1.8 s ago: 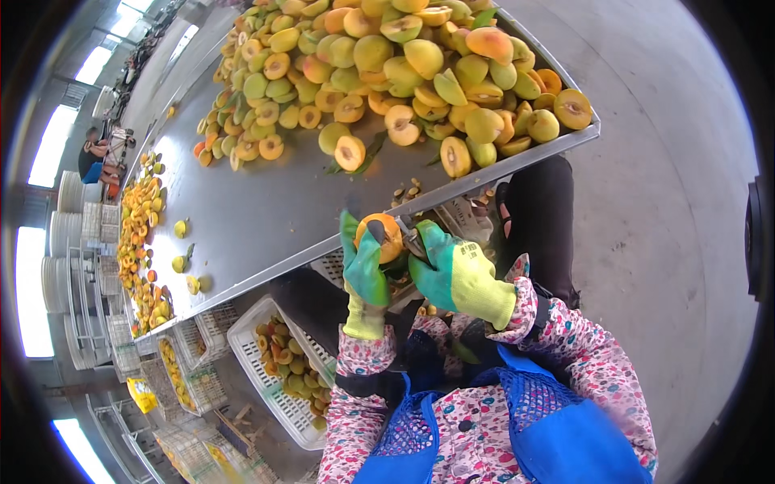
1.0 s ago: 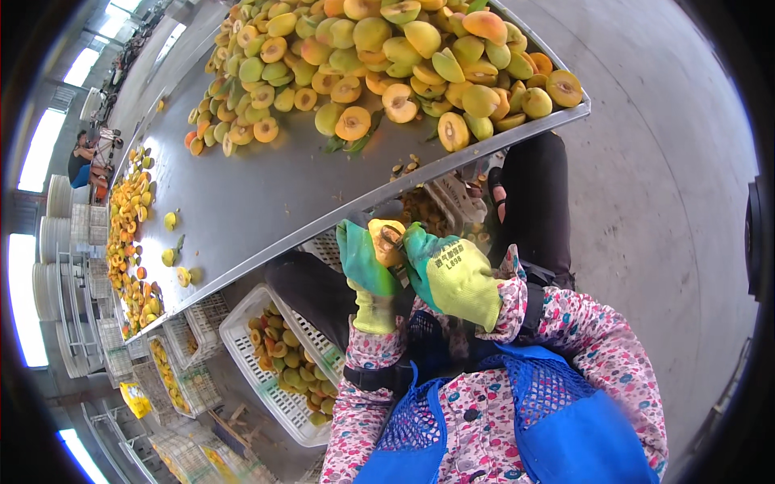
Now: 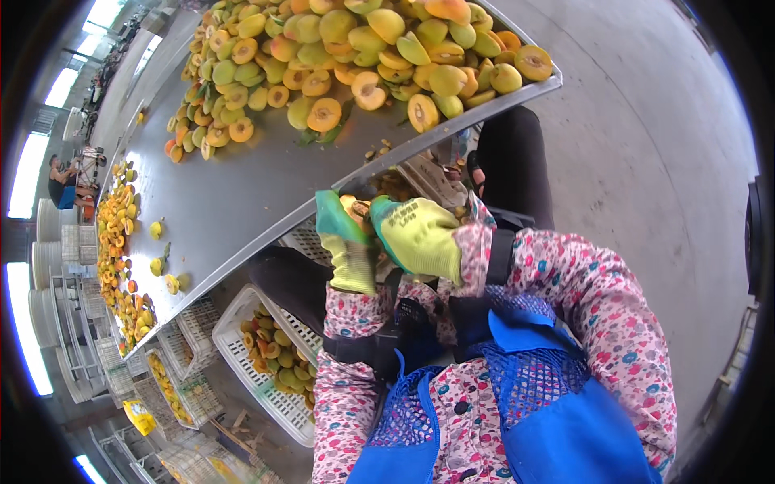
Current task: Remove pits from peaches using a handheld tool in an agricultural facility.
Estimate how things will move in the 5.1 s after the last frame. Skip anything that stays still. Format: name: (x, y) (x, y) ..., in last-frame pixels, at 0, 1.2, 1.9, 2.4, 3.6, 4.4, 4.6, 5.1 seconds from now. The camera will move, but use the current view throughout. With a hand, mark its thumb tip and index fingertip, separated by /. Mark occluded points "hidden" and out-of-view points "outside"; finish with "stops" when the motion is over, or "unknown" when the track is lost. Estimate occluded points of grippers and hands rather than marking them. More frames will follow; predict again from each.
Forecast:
metal pitting tool with wooden handle: (367, 213) (389, 232) (384, 239) (398, 248) (413, 269) (381, 256) (386, 232) (399, 234)
yellow peach half: (356, 212) (379, 219) (375, 228) (387, 233) (397, 268) (356, 242) (338, 249) (318, 243)
left hand: (355, 195)/(353, 206) (352, 191)/(370, 210) (355, 201)/(372, 203) (368, 204)/(393, 207) (393, 234)/(413, 239) (333, 234)/(349, 221) (303, 242)/(328, 220) (311, 231)/(295, 214)
right hand: (392, 244)/(392, 234) (396, 258)/(402, 242) (400, 266)/(406, 262) (410, 273)/(417, 279) (428, 295)/(429, 297) (388, 270)/(389, 286) (391, 254)/(392, 256) (411, 257)/(408, 240)

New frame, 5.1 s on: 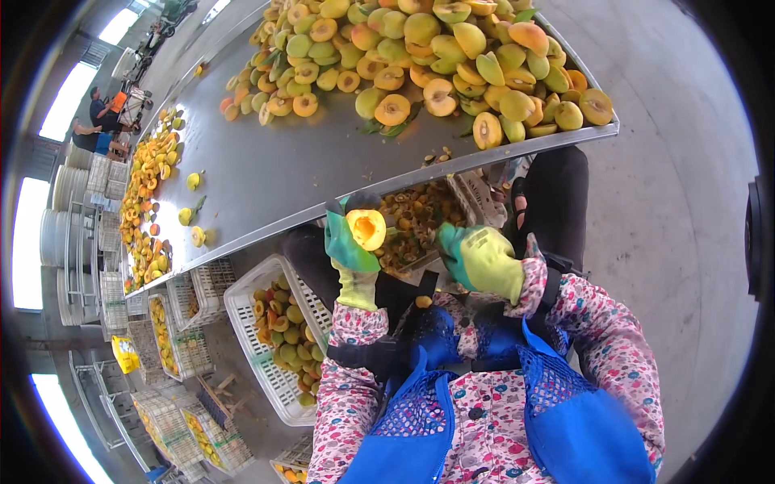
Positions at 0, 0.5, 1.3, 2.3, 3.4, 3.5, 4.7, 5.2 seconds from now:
metal pitting tool with wooden handle: (441, 240) (395, 254) (416, 249) (384, 238) (451, 236) (453, 230) (439, 198) (450, 204)
yellow peach half: (366, 229) (375, 235) (384, 233) (349, 269) hidden hidden hidden hidden
yellow-orange peach half: (392, 110) (392, 110) (392, 110) (392, 110) (401, 109) (404, 110) (397, 228) (423, 232)
yellow-green peach half: hidden hidden hidden hidden (347, 117) (343, 120) (278, 201) (278, 201)
left hand: (363, 215)/(350, 196) (347, 219)/(372, 208) (349, 211)/(384, 202) (311, 266)/(343, 244) (405, 111)/(388, 101) (407, 115)/(389, 105) (385, 222)/(391, 202) (408, 212)/(436, 207)
right hand: (447, 263)/(448, 247) (408, 270)/(408, 250) (413, 271)/(416, 273) (377, 262)/(394, 248) (451, 255)/(454, 244) (451, 251)/(453, 238) (435, 221)/(441, 220) (447, 221)/(446, 223)

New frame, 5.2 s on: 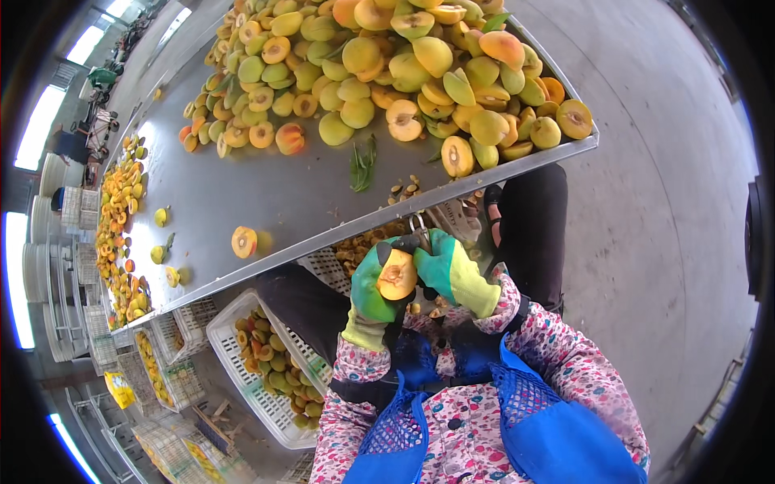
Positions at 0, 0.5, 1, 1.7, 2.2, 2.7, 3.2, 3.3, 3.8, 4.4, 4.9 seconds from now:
metal pitting tool with wooden handle: (421, 234) (423, 236) (426, 237) (386, 272) (381, 268) (391, 284) (389, 292) (389, 298) (385, 299) (394, 300) (394, 309)
yellow-orange peach half: (396, 275) (395, 266) (395, 260) (377, 269) (375, 265) (382, 278) (382, 287) (378, 287) (362, 278) (374, 282) (379, 294)
left hand: (378, 251)/(407, 241) (382, 245)/(402, 241) (369, 238)/(387, 226) (362, 260)/(359, 234) (378, 249)/(378, 242) (374, 250)/(381, 264) (372, 260)/(384, 254) (358, 263)/(368, 251) (342, 262)/(342, 244) (356, 272)/(350, 256) (352, 276)/(371, 260)
right hand: (420, 253)/(419, 252) (422, 257)/(411, 250) (419, 248)/(421, 252) (401, 300)/(406, 287) (399, 296)/(401, 276) (399, 300)/(408, 291) (402, 313)/(409, 309) (391, 323)/(404, 325) (379, 312)/(392, 325) (393, 313)/(398, 325) (394, 328)/(406, 331)

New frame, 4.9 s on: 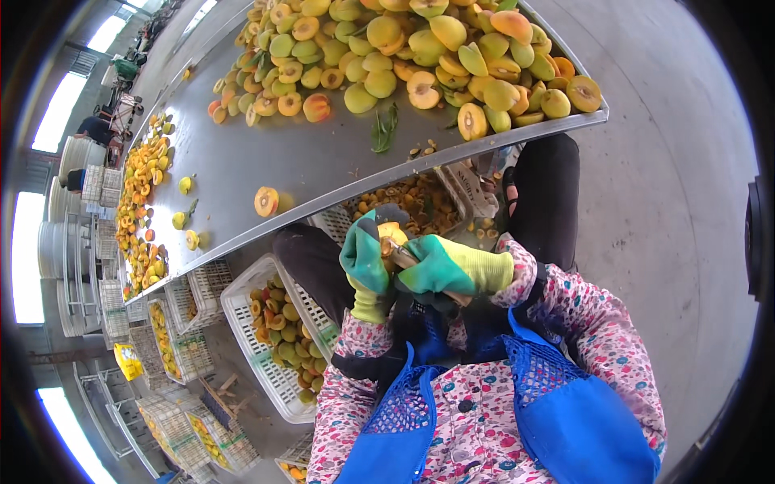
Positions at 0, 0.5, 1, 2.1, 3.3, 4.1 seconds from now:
metal pitting tool with wooden handle: (406, 259) (404, 247) (428, 234) (414, 229) (401, 231) (416, 226)
yellow-orange peach half: (391, 240) (382, 231) (317, 274) hidden hidden hidden
yellow-green peach half: (266, 201) (266, 201) (266, 201) (386, 219) (390, 218) (386, 226)
left hand: (366, 224)/(386, 212) (371, 222)/(367, 211) (295, 270)/(297, 256) (379, 223)/(380, 206) (391, 213)/(384, 204) (372, 218)/(369, 199)
right hand: (404, 278)/(416, 283) (404, 257)/(407, 272) (425, 251)/(435, 252) (416, 246)/(422, 243) (412, 254)/(417, 239) (413, 248)/(415, 245)

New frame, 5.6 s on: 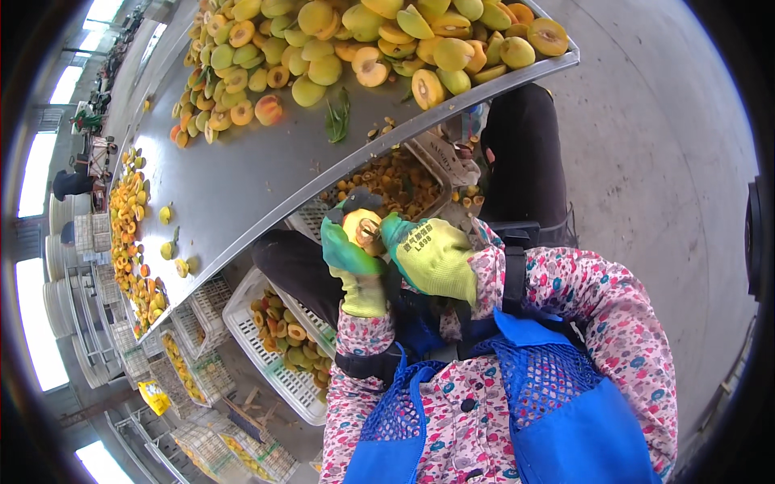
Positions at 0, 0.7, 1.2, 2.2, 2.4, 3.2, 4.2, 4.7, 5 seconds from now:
metal pitting tool with wooden handle: (377, 234) (390, 233) (396, 228) (395, 236) (406, 244) (412, 260) (360, 254) (372, 264) (383, 234)
yellow-green peach half: (362, 230) (373, 210) (385, 204) (386, 212) (396, 222) (406, 245) (332, 253) (349, 254) (306, 294)
left hand: (363, 217)/(355, 202) (354, 206)/(361, 186) (359, 192)/(377, 178) (362, 198)/(379, 185) (385, 209)/(395, 196) (395, 224)/(411, 216) (282, 253)/(317, 221) (340, 244)/(346, 225) (303, 281)/(288, 271)
right hand: (404, 255)/(407, 244) (396, 265)/(399, 260) (406, 262)/(415, 255) (408, 267)/(411, 256) (422, 275)/(424, 270) (424, 288)/(425, 278) (377, 268)/(374, 258) (393, 279)/(387, 260) (390, 258)/(392, 254)

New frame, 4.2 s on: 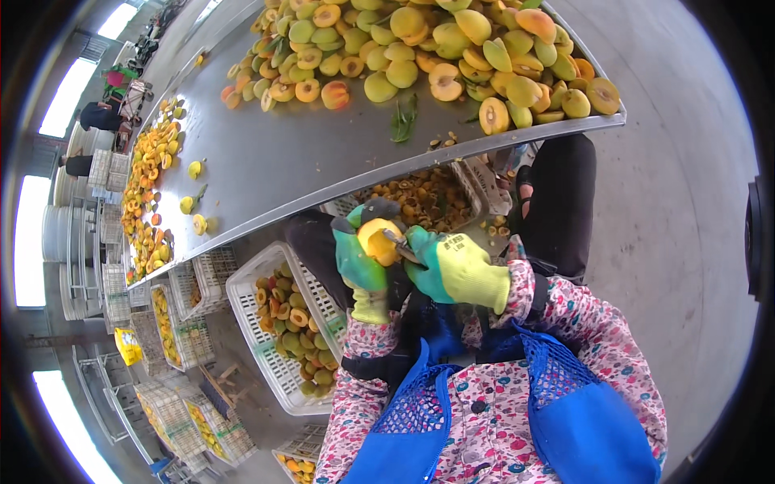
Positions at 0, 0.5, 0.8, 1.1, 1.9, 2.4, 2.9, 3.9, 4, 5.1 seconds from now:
metal pitting tool with wooden handle: (404, 248) (411, 261) (432, 235) (441, 244) (444, 191) (413, 178) (418, 199) (443, 221) (447, 222) (455, 250)
yellow-green peach half: (380, 241) (398, 245) (340, 275) hidden hidden hidden hidden hidden hidden hidden
red-blushed peach half: (335, 94) (335, 94) (335, 94) (335, 94) (338, 116) (392, 174) (407, 188) (427, 209) (432, 208) (451, 225)
left hand: (334, 227)/(372, 207) (396, 232)/(398, 218) (340, 261)/(327, 249) (271, 306)/(265, 301) (315, 113)/(328, 102) (360, 165)/(374, 144) (387, 176)/(391, 156) (419, 189)/(421, 176) (420, 191)/(422, 176) (437, 215)/(447, 200)
right hand: (418, 265)/(417, 255) (427, 280)/(425, 261) (434, 258)/(435, 255) (437, 259)/(445, 262) (442, 213)/(442, 205) (425, 206)/(432, 184) (433, 233)/(437, 211) (443, 242)/(453, 249) (445, 243)/(454, 253) (461, 273)/(468, 275)

